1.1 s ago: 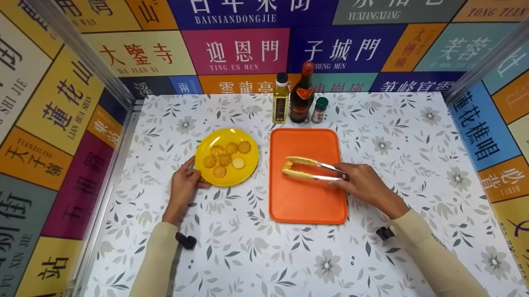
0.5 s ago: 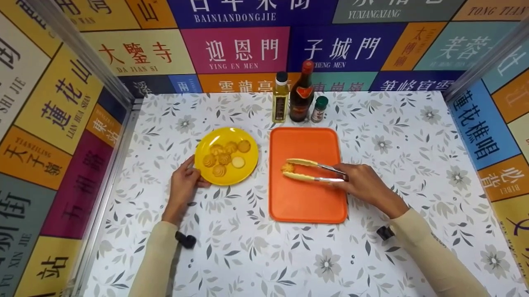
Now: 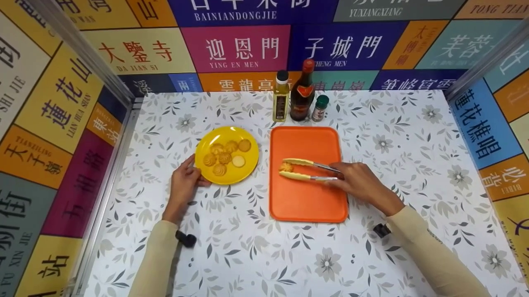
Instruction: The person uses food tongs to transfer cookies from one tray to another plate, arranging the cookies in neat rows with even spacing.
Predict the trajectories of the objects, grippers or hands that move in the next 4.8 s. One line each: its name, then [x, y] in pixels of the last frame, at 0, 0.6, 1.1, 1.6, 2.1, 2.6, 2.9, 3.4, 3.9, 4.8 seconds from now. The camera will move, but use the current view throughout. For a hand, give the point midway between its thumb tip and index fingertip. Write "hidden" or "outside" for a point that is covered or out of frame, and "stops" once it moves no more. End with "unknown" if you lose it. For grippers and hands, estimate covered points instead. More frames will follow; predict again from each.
metal tongs with yellow tips: [312, 170] [300, 165] [288, 165] [279, 165] [270, 167] [263, 168] [260, 168] [257, 169] [256, 165] [260, 163]
round golden cookie: [286, 167] [275, 164] [264, 163] [254, 165] [246, 167] [241, 168] [238, 169] stops
right hand: [331, 172] [321, 166] [309, 165] [299, 165] [288, 165] [283, 166] [280, 167] [279, 169] [277, 166] [283, 164]

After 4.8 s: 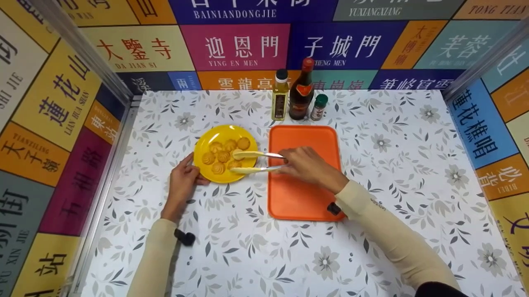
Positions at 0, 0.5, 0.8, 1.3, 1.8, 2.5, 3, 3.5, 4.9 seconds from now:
metal tongs with yellow tips: [259, 162] [276, 157] [287, 153] [307, 150] [326, 149] [347, 150] [355, 150] [363, 150] [378, 152]
right hand: [282, 163] [296, 158] [309, 158] [327, 157] [343, 156] [363, 158] [371, 160] [376, 161] [387, 165]

